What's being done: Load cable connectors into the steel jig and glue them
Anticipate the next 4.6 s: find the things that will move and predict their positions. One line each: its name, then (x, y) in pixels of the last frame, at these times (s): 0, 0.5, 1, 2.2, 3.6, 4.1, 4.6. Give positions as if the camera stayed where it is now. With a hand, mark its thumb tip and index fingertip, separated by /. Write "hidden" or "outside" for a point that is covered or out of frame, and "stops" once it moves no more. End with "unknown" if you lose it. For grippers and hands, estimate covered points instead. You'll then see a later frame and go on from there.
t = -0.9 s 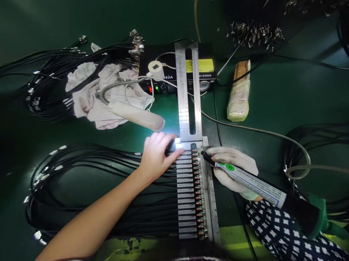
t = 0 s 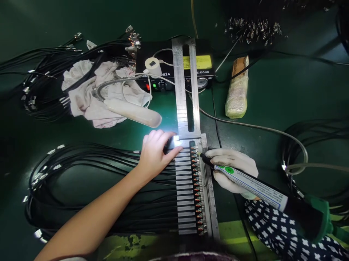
black glue syringe with white label: (266, 194) (268, 195) (268, 191) (268, 192) (267, 200) stops
right hand: (212, 170)/(210, 163) (213, 171)/(211, 164) (212, 169)/(211, 163) (213, 169)/(212, 163) (214, 175)/(212, 169) stops

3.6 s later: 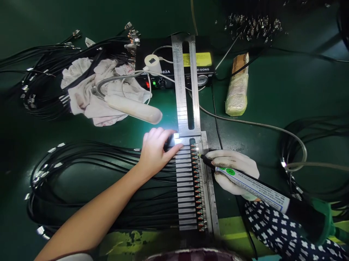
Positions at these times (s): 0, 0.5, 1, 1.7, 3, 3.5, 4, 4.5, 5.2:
black glue syringe with white label: (267, 195) (269, 197) (269, 196) (286, 209) (271, 204) (270, 204) (285, 219) (273, 211) (275, 213)
right hand: (215, 172)/(212, 165) (215, 173)/(213, 167) (215, 173)/(214, 167) (220, 177)/(218, 169) (216, 180)/(214, 173) (216, 178)/(214, 171) (221, 186)/(219, 179) (217, 184)/(216, 177) (217, 186)/(216, 180)

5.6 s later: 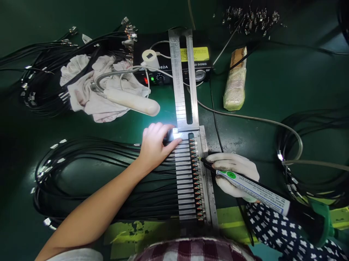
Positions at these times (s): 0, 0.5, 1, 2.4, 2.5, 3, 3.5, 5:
black glue syringe with white label: (267, 196) (281, 211) (269, 204) (270, 203) (270, 204) (279, 213) (271, 217) (272, 216)
right hand: (214, 176)/(213, 168) (219, 181)/(217, 172) (215, 181)/(214, 173) (215, 181)/(214, 173) (215, 181)/(214, 173) (219, 183)/(218, 176) (215, 188)/(214, 180) (217, 188)/(216, 180)

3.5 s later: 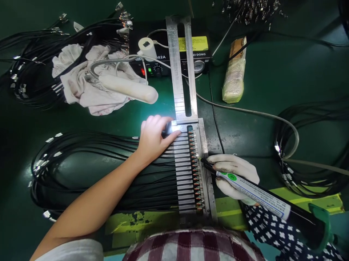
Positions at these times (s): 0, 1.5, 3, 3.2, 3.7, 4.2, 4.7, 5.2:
black glue syringe with white label: (268, 201) (268, 200) (272, 213) (271, 211) (285, 225) (271, 218) (274, 221) (274, 220)
right hand: (214, 177)/(213, 169) (215, 177)/(215, 169) (216, 186)/(214, 179) (216, 185)/(214, 177) (221, 191)/(219, 183) (217, 189)/(215, 182) (218, 190)/(215, 185) (218, 191)/(215, 185)

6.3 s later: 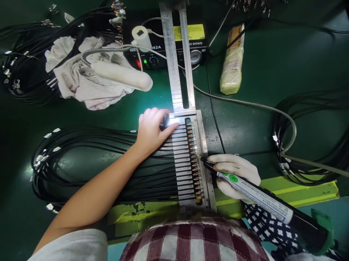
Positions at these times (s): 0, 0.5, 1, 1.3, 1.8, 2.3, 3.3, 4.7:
black glue syringe with white label: (270, 203) (269, 215) (271, 215) (271, 215) (270, 210) (272, 220) (273, 219) (277, 230)
right hand: (216, 178)/(214, 170) (215, 185)/(213, 178) (216, 186)/(214, 180) (216, 185)/(214, 180) (216, 183)/(214, 176) (217, 189)/(215, 183) (217, 189)/(215, 183) (219, 198)/(216, 192)

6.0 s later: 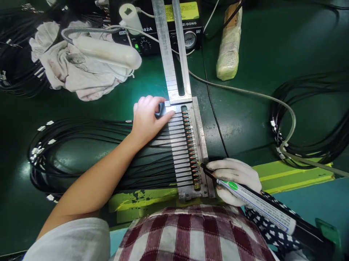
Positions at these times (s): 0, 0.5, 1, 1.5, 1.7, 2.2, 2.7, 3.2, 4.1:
black glue syringe with white label: (271, 212) (274, 214) (274, 212) (273, 210) (284, 222) (273, 222) (275, 225) (274, 222) (275, 233)
right hand: (216, 184)/(214, 178) (217, 188)/(215, 181) (217, 185)/(214, 179) (216, 184)/(215, 176) (222, 190)/(218, 182) (218, 191)/(215, 186) (218, 194)/(215, 188) (217, 192)/(215, 185) (218, 198)/(215, 192)

